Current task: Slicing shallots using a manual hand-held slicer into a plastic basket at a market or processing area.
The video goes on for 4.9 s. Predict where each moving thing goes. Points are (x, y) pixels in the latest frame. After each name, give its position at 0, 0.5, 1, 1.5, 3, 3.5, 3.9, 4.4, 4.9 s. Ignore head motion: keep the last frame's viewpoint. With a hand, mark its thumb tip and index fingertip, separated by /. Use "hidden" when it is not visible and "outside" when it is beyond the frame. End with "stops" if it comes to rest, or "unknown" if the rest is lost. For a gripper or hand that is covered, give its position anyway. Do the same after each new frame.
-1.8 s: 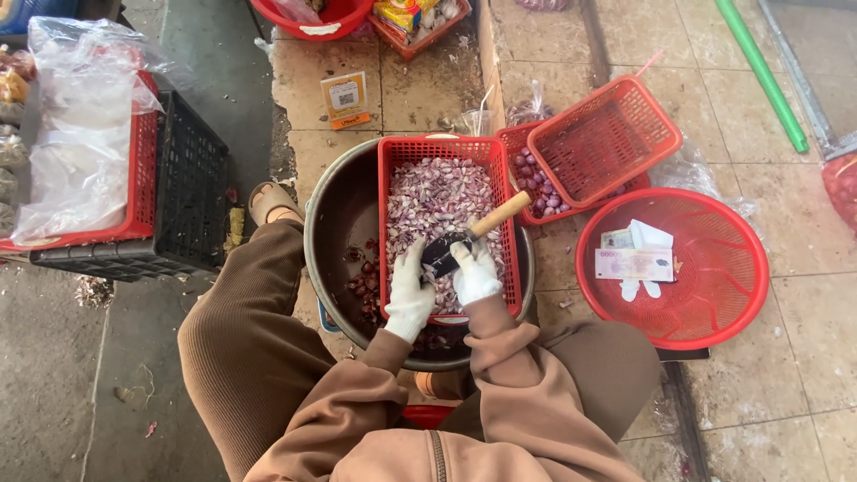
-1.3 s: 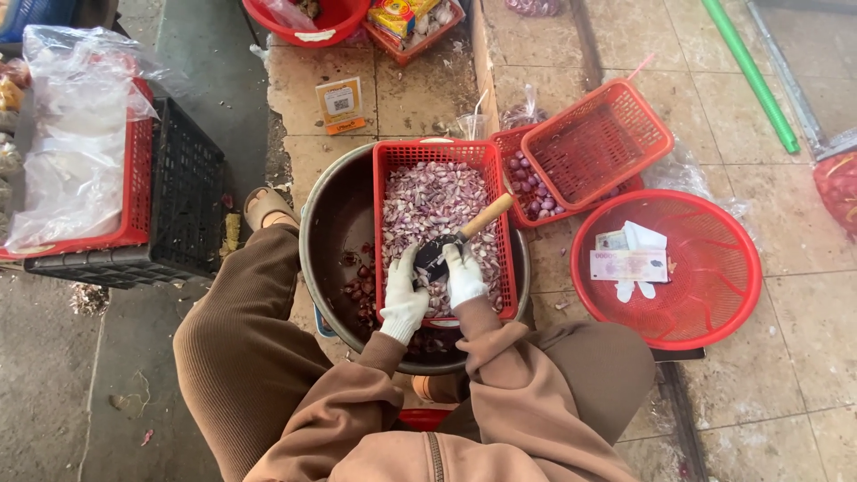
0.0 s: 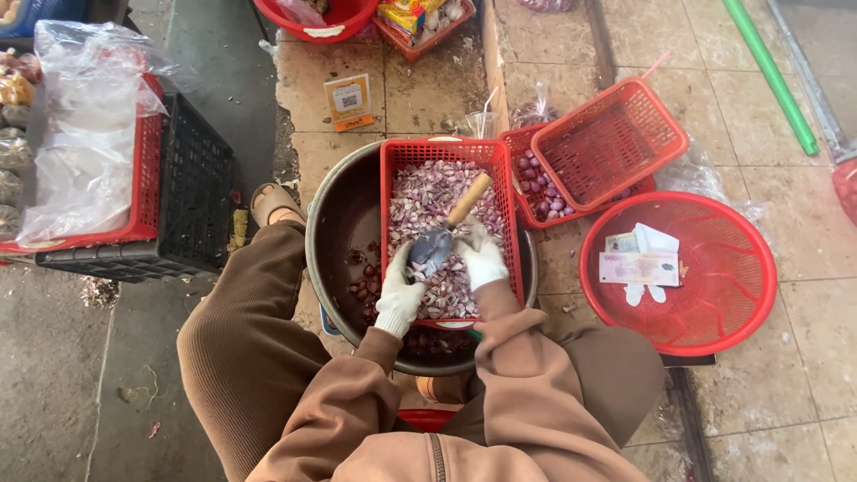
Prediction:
hand-held slicer with dark blade and wooden handle: (446, 229) (469, 242) (442, 231) (432, 226) (467, 236) (466, 235) (452, 231) (436, 227) (448, 229)
left hand: (420, 275)/(407, 236) (428, 289)/(426, 247) (408, 277)/(400, 240) (404, 278)/(392, 240) (429, 287)/(423, 242) (427, 284)/(426, 241) (413, 283)/(413, 241) (408, 273)/(398, 242) (425, 277)/(412, 236)
right hand: (448, 241)/(452, 225) (459, 239)/(470, 229) (436, 272)/(440, 242) (471, 206)/(484, 204) (445, 237)/(460, 247) (458, 233)/(463, 241) (429, 264)/(439, 260) (491, 220)/(484, 207) (471, 229)/(481, 202)

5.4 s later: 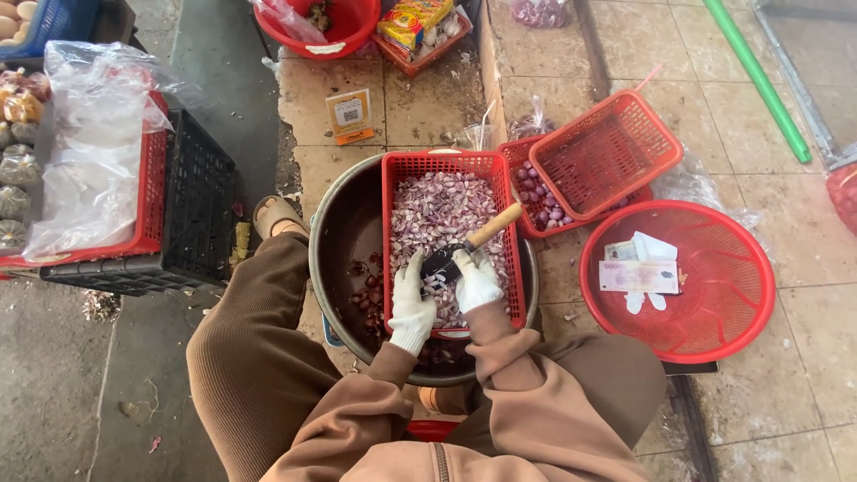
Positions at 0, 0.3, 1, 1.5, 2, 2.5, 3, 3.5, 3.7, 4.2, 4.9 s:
hand-held slicer with dark blade and wooden handle: (465, 246) (458, 240) (464, 245) (447, 236) (437, 231) (467, 243) (476, 251) (475, 251) (472, 249) (474, 251) (439, 231)
left hand: (423, 292)/(420, 252) (425, 290)/(417, 248) (427, 294)/(423, 251) (406, 250)/(403, 256) (406, 282)/(395, 243) (436, 272)/(431, 247) (432, 299)/(432, 257) (435, 269)/(430, 259) (429, 295)/(429, 253) (430, 296)/(433, 255) (410, 283)/(399, 247)
right hand: (456, 250)/(463, 246) (453, 244)/(458, 240) (457, 249)/(463, 254) (443, 280)/(450, 254) (482, 245)/(484, 231) (472, 250)/(475, 242) (456, 256)/(464, 264) (456, 253)/(463, 263) (463, 251)/(462, 253) (459, 259)/(460, 271) (490, 253)/(486, 230)

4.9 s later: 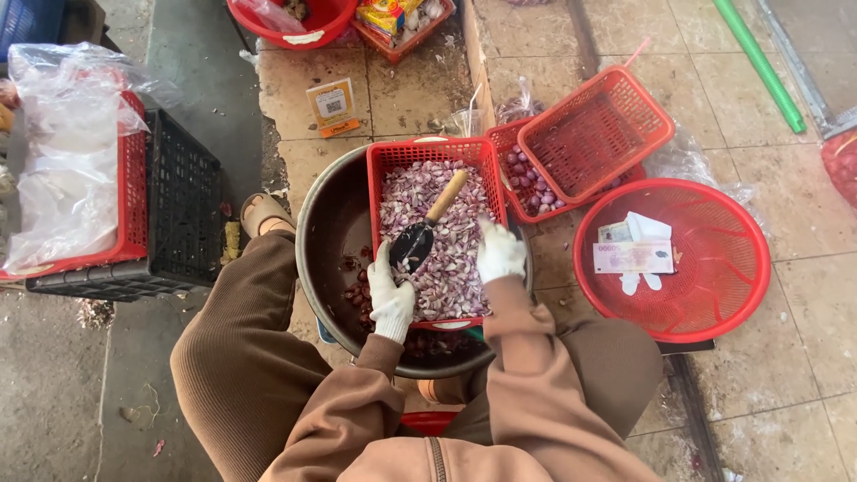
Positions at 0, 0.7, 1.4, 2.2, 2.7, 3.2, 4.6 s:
hand-held slicer with dark blade and wooden handle: (428, 224) (449, 233) (460, 240) (424, 224) (430, 220) (470, 239) (456, 236)
left hand: (400, 277)/(388, 241) (434, 287)/(418, 245) (416, 291)/(413, 247) (400, 281)/(386, 241) (405, 281)/(387, 233) (434, 284)/(425, 244) (422, 286)/(411, 242)
right hand: (482, 243)/(477, 220) (460, 250)/(467, 224) (447, 243)/(455, 253) (482, 228)/(477, 206) (466, 226)/(467, 203) (448, 231)/(462, 218) (438, 250)/(445, 253)

